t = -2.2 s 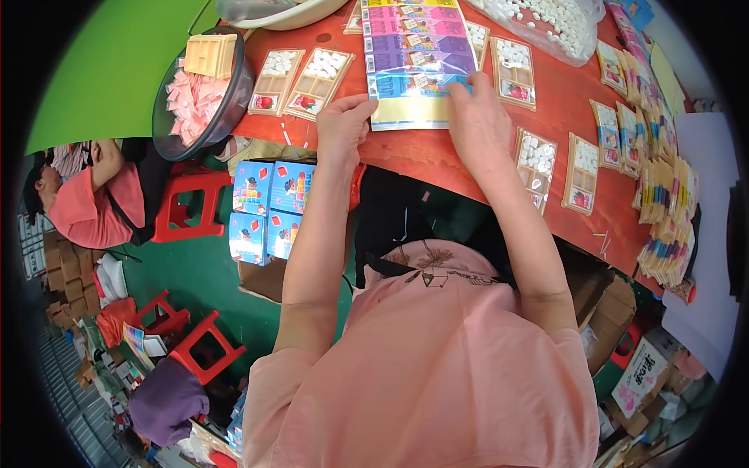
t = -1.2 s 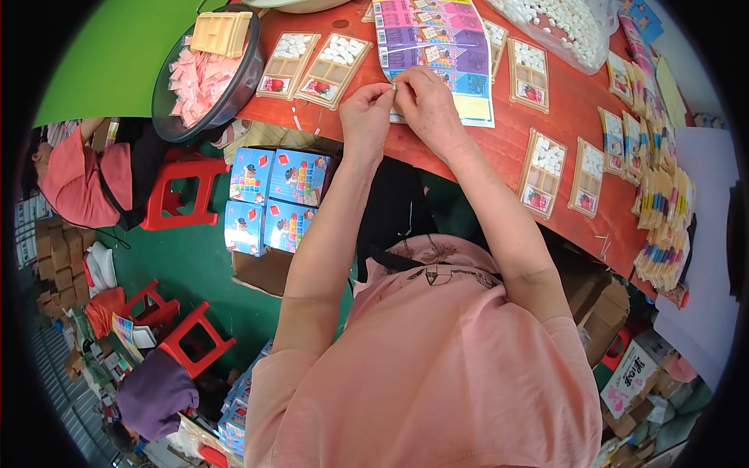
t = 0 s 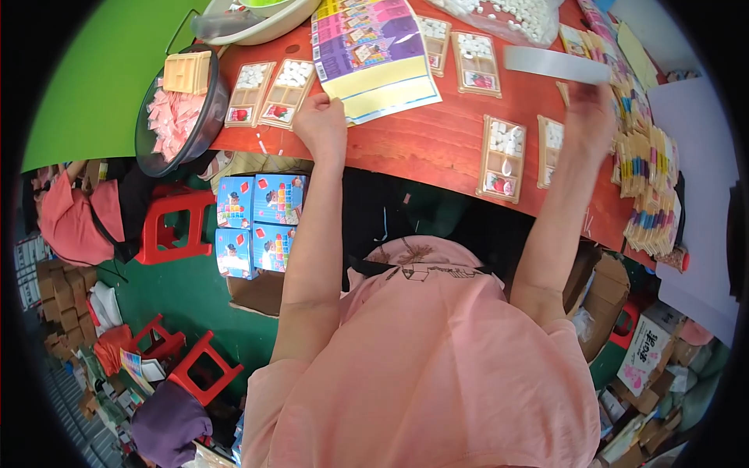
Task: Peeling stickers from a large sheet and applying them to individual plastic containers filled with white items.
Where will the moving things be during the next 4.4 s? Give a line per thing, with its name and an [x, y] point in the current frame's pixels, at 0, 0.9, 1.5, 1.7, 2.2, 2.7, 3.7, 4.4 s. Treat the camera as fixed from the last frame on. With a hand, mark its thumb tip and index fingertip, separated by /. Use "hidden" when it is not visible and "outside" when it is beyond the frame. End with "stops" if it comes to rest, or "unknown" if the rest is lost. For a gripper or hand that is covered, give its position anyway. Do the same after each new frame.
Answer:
blue sticker strip: [557, 64] [522, 186] [513, 165] [511, 164] [500, 179] [471, 191] [484, 208] [503, 224]
purple sticker strip: [371, 54] [420, 69] stops
purple sticker strip: [365, 34] [390, 41] stops
plastic tray of white candies: [502, 158] [502, 158] [502, 158] [502, 158] [491, 173] [464, 182] [476, 186] [486, 253]
left hand: [335, 98]/[324, 98] [462, 159]/[464, 176] [472, 152]/[454, 139] [468, 152]/[454, 142] [455, 170]/[449, 164] [446, 194]/[443, 195] [462, 206]/[466, 200] [453, 227]/[464, 212]
right hand: [596, 75]/[587, 63] [534, 185]/[541, 169] [530, 166]/[531, 160] [528, 166]/[527, 159] [508, 190]/[501, 173] [483, 202]/[477, 183] [496, 202]/[490, 191] [485, 247]/[494, 230]

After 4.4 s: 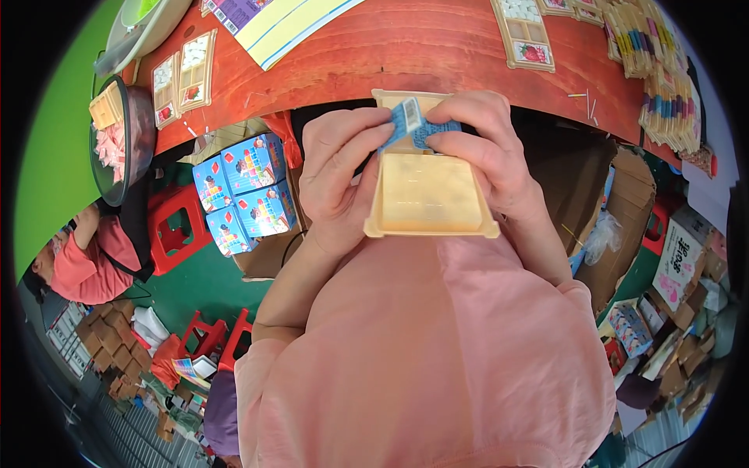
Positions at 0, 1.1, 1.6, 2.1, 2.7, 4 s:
large sticker sheet: [275, 16] [275, 16] [275, 16] [275, 16] outside outside
blue sticker strip: [415, 124] hidden outside outside stops
purple sticker strip: [246, 11] [246, 11] [246, 11] [246, 11] outside outside
purple sticker strip: [228, 6] [228, 6] [228, 6] [228, 6] outside outside
plastic tray of white candies: [428, 170] [408, 106] outside outside stops
plastic tray of white candies: [523, 30] [523, 30] [523, 30] [511, 27] [496, 33] [496, 33]
left hand: [383, 146]/[382, 123] [416, 129]/[416, 112] [452, 95]/[443, 61] [293, 62]/[285, 53] [251, 34]/[227, 37] [242, 36]/[227, 40]
right hand: [437, 160]/[438, 135] [430, 129]/[413, 85] outside [512, 38]/[518, 21] [270, 16]/[264, 10] [243, 29]/[244, 27]

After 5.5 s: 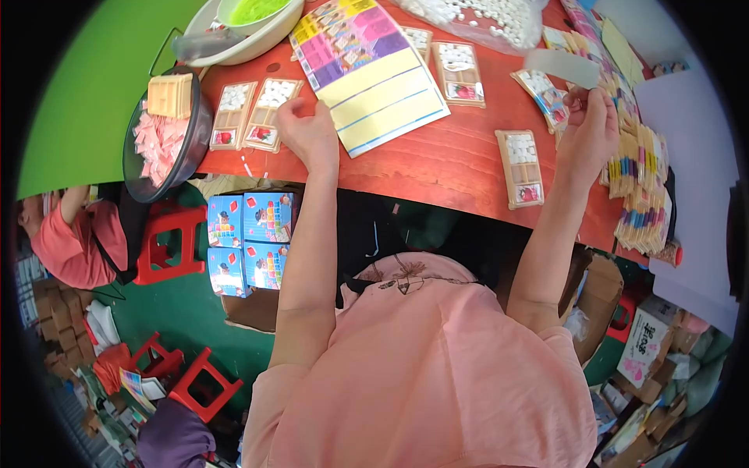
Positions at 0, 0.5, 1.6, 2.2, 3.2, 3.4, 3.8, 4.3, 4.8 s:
purple sticker strip: [562, 67] [490, 150] [518, 170] [514, 178] [481, 236] [484, 246] [475, 244] [478, 249] [483, 255]
purple sticker strip: [356, 54] [371, 66] stops
plastic tray of white candies: [521, 168] [521, 168] [521, 168] [515, 176] [482, 217] [487, 225] [479, 226] [467, 229] [478, 285]
left hand: [320, 101]/[305, 101] [436, 139]/[450, 145] [500, 170]/[485, 156] [487, 178]/[481, 171] [474, 240]/[475, 227] [480, 251]/[478, 238] [472, 247]/[468, 236] [451, 231]/[425, 219] [458, 269]/[464, 253]
right hand: [587, 90]/[581, 86] [507, 174]/[519, 159] [554, 169]/[547, 163] [530, 177]/[538, 169] [504, 218]/[507, 199] [497, 232]/[499, 214] [486, 235]/[479, 226] [480, 240]/[480, 225] [477, 278]/[481, 259]

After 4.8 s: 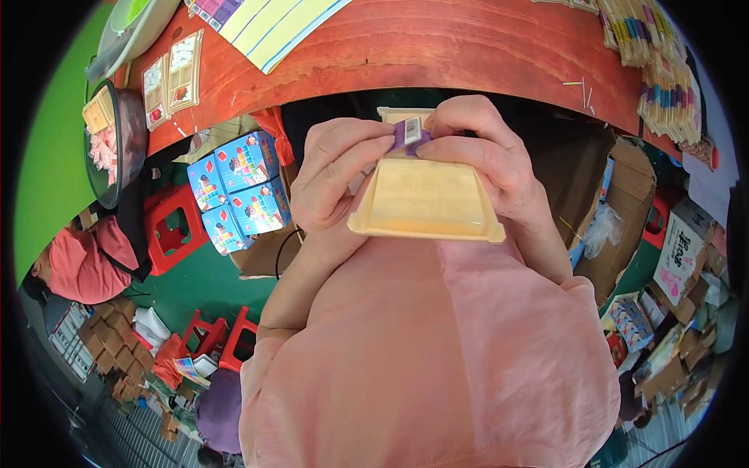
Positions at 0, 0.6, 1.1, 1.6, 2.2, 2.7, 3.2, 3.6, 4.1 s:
large sticker sheet: [267, 16] [267, 16] [267, 16] [267, 16] [267, 16] outside outside outside outside
purple sticker strip: [410, 133] [473, 2] outside outside hidden hidden hidden hidden hidden
purple sticker strip: [225, 11] [225, 11] [225, 11] [225, 11] [225, 11] outside outside outside outside
plastic tray of white candies: [426, 181] [411, 88] outside outside hidden hidden hidden hidden hidden
plastic tray of white candies: [184, 73] [184, 73] [184, 73] [184, 73] [184, 73] [184, 73] [188, 66] [195, 65] [197, 61]
left hand: [399, 163]/[389, 137] [409, 121]/[410, 95] [418, 40]/[411, 20] [426, 58]/[425, 48] [229, 44]/[218, 45] [271, 36]/[243, 35] [181, 72]/[159, 82] [198, 64]/[162, 75] [199, 58]/[164, 69]
right hand: [433, 170]/[428, 142] [429, 122]/[430, 53] outside outside outside outside [304, 33]/[296, 7] outside outside

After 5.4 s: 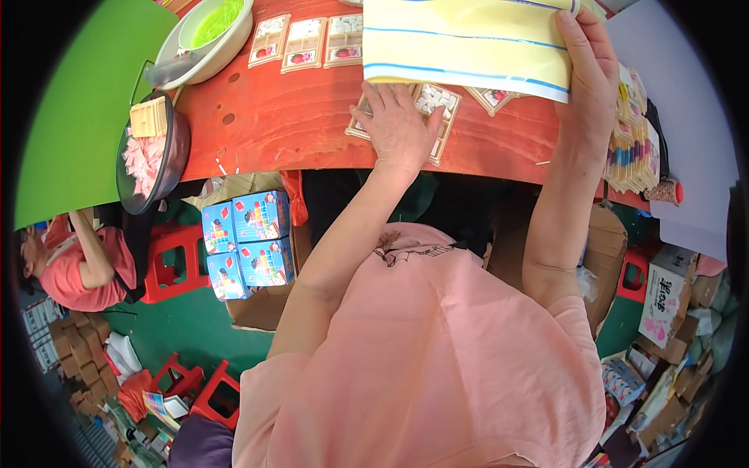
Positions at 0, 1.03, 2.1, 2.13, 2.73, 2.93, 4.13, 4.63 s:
large sticker sheet: [468, 29] [256, 88] [275, 153] [275, 153] [269, 150] stops
purple sticker strip: [468, 4] [271, 97] [276, 149] [275, 149] [293, 129] [294, 125] stops
plastic tray of white candies: [374, 112] hidden [387, 99] stops
left hand: [437, 108]/[393, 78] [222, 126]/[221, 102] [262, 186]/[265, 178] [261, 185]/[264, 178] [256, 180]/[257, 177] [260, 177]/[262, 176] stops
right hand: [573, 13]/outside [350, 85]/[341, 83] [261, 173]/[258, 171] [259, 175]/[256, 172] [255, 176]/[254, 172] [251, 166]/[252, 162] [258, 171]/[256, 167] [264, 171]/[259, 167]

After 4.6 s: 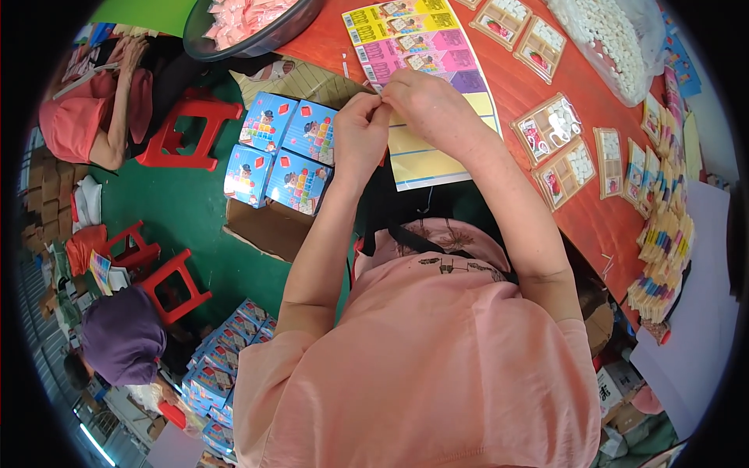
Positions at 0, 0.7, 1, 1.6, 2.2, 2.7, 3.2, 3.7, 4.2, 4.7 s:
large sticker sheet: [424, 87] [420, 89] [421, 86] [409, 47] [439, 51] stops
purple sticker strip: [463, 82] [460, 82] [465, 80] [549, 41] [549, 133] [488, 95] [561, 151] [560, 136] [633, 250] [636, 271]
plastic tray of white candies: [564, 173] [564, 173] [564, 173] [564, 173] [564, 173] [575, 178] [587, 207] stops
left hand: [386, 104]/[387, 106] [389, 110]/[394, 110] [394, 110]/[397, 107] [366, 63]/[365, 64] [528, 138]/[535, 147] [457, 82]/[466, 93] [543, 121]/[545, 132] [545, 110]/[542, 113] [577, 177]/[593, 140] [563, 154]/[574, 131]
right hand: [398, 105]/[395, 97] [394, 106]/[394, 98] [394, 102]/[396, 97] [606, 66]/[595, 50] [526, 172]/[544, 164] [539, 182]/[559, 167] [592, 195]/[600, 177] [594, 166]/[597, 153] [654, 299]/[668, 294] [651, 303]/[663, 297]

